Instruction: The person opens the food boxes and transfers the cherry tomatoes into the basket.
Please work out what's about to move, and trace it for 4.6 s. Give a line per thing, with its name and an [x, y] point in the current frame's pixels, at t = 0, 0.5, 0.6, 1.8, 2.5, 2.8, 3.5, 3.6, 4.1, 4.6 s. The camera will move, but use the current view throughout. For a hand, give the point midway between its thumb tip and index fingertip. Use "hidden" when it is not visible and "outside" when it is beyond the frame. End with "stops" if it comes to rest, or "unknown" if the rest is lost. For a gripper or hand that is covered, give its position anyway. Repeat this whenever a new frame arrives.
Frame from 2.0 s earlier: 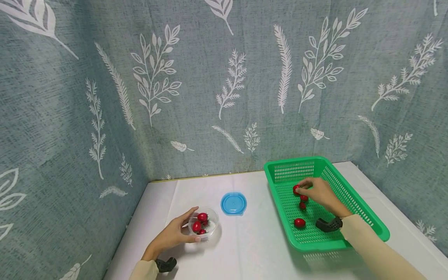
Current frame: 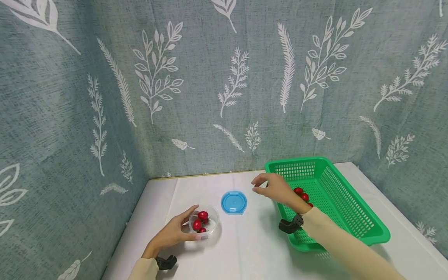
large red cherry tomato: [203, 215] [203, 215] [203, 215] [203, 215] [203, 215] [202, 216] [198, 220] [198, 221] [198, 227] [198, 226]
right hand: [246, 187] [227, 196] [222, 199] [198, 220] [198, 221] [197, 218] [193, 223] [192, 225] stops

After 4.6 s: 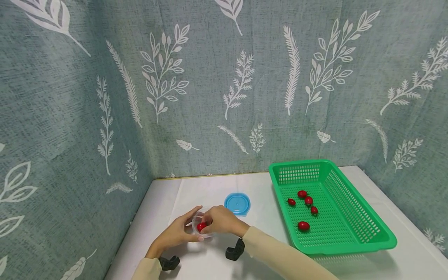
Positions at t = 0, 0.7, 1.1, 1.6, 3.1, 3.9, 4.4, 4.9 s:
large red cherry tomato: [202, 226] [208, 217] [216, 210] [236, 203] [293, 188] [317, 193] [321, 193] [333, 211]
right hand: [197, 228] [202, 218] [209, 211] [227, 202] [283, 190] [303, 191] [306, 191] [310, 192]

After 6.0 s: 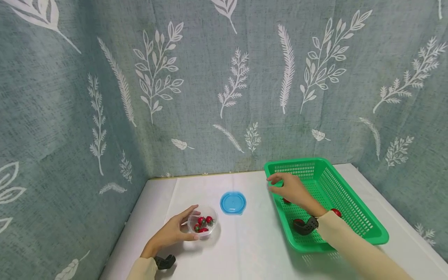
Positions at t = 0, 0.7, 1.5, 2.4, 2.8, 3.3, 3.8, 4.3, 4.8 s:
right hand: [262, 184] [230, 192] [208, 208] [199, 217] [196, 221] [194, 224] [195, 224] [196, 222] [198, 228]

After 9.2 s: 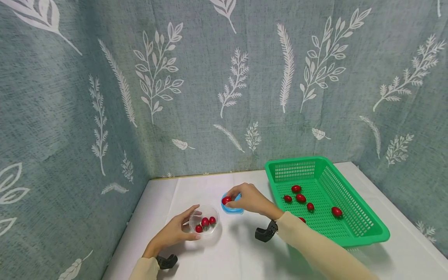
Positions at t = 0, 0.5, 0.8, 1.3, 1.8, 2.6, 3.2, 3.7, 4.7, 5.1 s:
oval red cherry tomato: [227, 201] [240, 194] [249, 190] [269, 188] [287, 187] [308, 191] [313, 192] [322, 199] stops
right hand: [220, 202] [233, 196] [243, 193] [261, 189] [279, 187] [299, 192] [305, 194] [307, 194] [258, 187] [241, 191]

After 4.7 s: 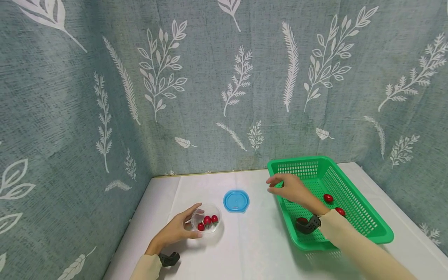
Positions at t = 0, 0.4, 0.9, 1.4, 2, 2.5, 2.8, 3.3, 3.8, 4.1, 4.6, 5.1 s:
right hand: [261, 186] [244, 190] [221, 199] [207, 210] [203, 216] [202, 217] [204, 222] [204, 227] stops

